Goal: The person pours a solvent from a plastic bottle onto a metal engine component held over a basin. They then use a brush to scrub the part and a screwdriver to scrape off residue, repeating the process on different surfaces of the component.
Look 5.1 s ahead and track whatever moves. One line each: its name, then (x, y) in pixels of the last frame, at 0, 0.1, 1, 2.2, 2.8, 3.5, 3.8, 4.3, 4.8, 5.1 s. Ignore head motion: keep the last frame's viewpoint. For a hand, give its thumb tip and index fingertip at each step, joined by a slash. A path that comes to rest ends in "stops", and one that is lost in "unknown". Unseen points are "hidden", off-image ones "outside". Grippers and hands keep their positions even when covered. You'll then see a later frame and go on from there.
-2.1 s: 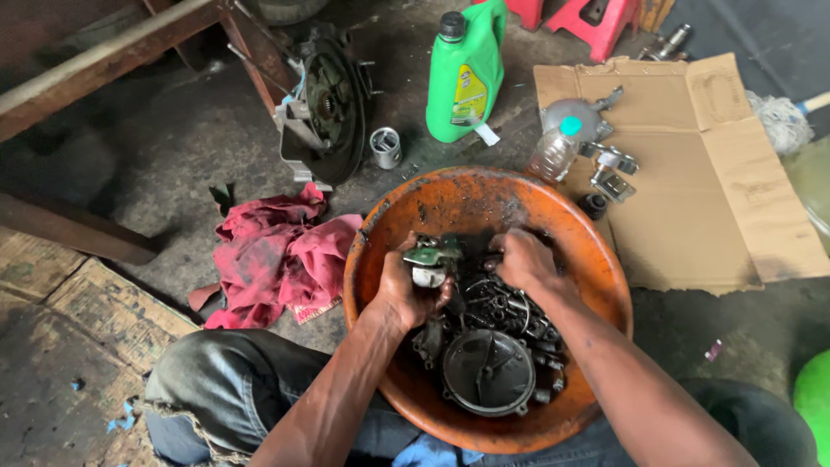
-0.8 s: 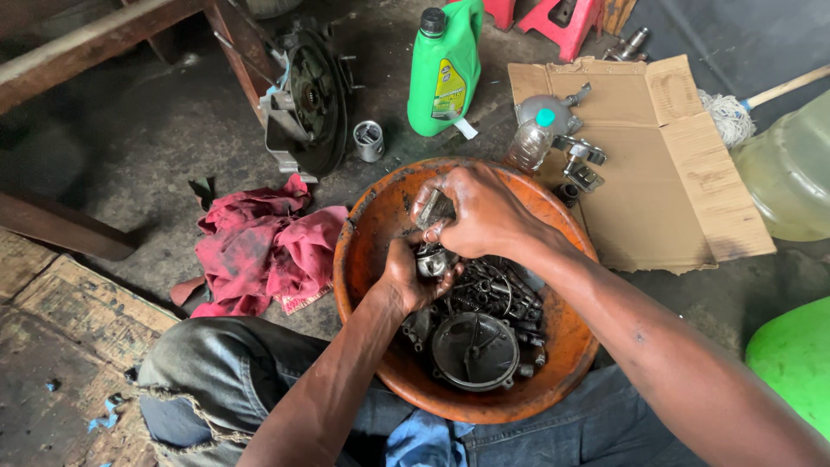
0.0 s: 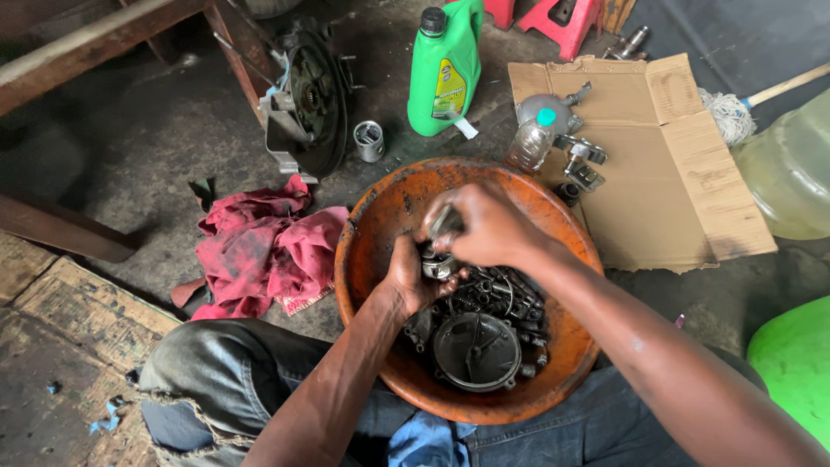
round metal engine component with bracket: (438, 262) (439, 256) (430, 250) (431, 273) (427, 253) (431, 257) (431, 265) (429, 269) (434, 259) (427, 249)
small grimy gray scrubber: (444, 222) (469, 202) (486, 219) (435, 235) (454, 228) (475, 221) (440, 223) (430, 231) (489, 223) (510, 265)
left hand: (429, 232)/(459, 245) (429, 231)/(459, 240) (414, 231)/(443, 232) (420, 244)/(444, 246) (412, 237)/(439, 239) (415, 240)/(441, 239) (421, 243)/(444, 241) (418, 242)/(445, 238) (427, 241)/(447, 246) (427, 246)/(438, 246)
right hand: (444, 240)/(435, 225) (463, 225)/(455, 208) (478, 233)/(468, 220) (433, 249)/(418, 238) (487, 240)/(479, 232) (464, 244)/(454, 219) (438, 243)/(423, 226) (431, 244)/(414, 235) (477, 244)/(470, 229) (497, 274)/(498, 258)

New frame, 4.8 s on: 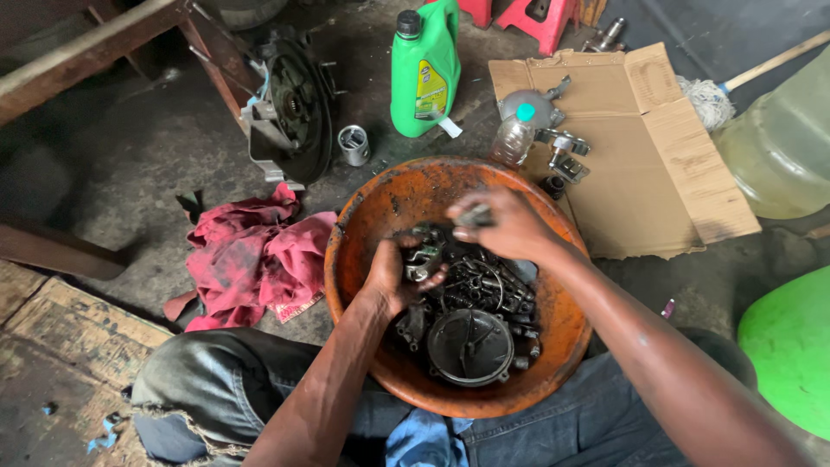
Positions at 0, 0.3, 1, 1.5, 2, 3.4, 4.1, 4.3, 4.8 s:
round metal engine component with bracket: (421, 256) (414, 246) (448, 236) (474, 220) (449, 239) (420, 245) (414, 244) (416, 245) (416, 250)
small grimy gray scrubber: (473, 217) (498, 257) hidden hidden hidden hidden hidden hidden hidden
left hand: (413, 238)/(434, 241) (413, 243)/(425, 243) (466, 257)/(442, 203) (417, 230)/(408, 216) (411, 223)/(413, 224) (397, 229)/(413, 228) (379, 216)/(400, 218) (375, 216)/(389, 217) (382, 222)/(425, 218)
right hand: (462, 238)/(455, 223) (485, 266)/(485, 251) (461, 232)/(455, 229) (490, 223)/(481, 193) (459, 235)/(460, 215) (422, 266)/(441, 266) (426, 262)/(459, 293) (430, 257)/(447, 292) (459, 247)/(470, 260)

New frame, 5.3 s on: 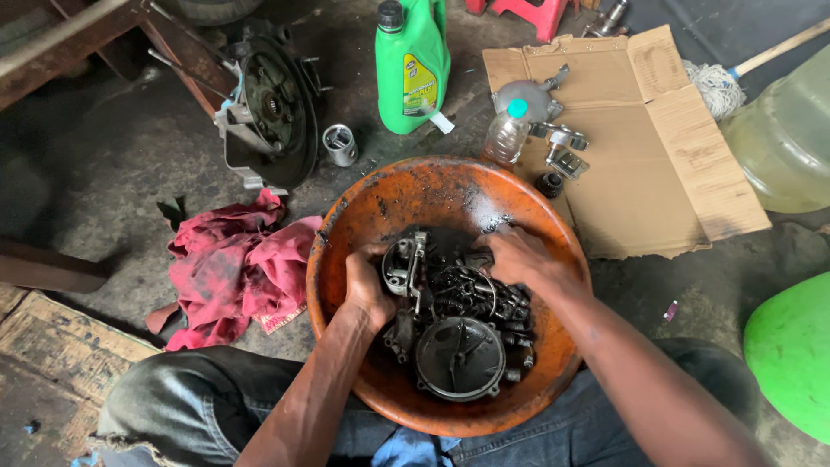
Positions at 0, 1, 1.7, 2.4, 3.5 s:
round metal engine component with bracket: (405, 266) (407, 266) (413, 279) (413, 282) (408, 266)
small grimy gray scrubber: hidden (459, 236) (414, 227) (414, 232) (469, 219)
left hand: (385, 246)/(408, 246) (393, 242)/(414, 239) (400, 252)/(422, 253) (402, 247)/(420, 254) (382, 227)/(413, 249)
right hand: (497, 269)/(479, 244) (462, 251)/(459, 227) (408, 249)/(398, 226) (421, 238)/(398, 232) (463, 234)/(459, 219)

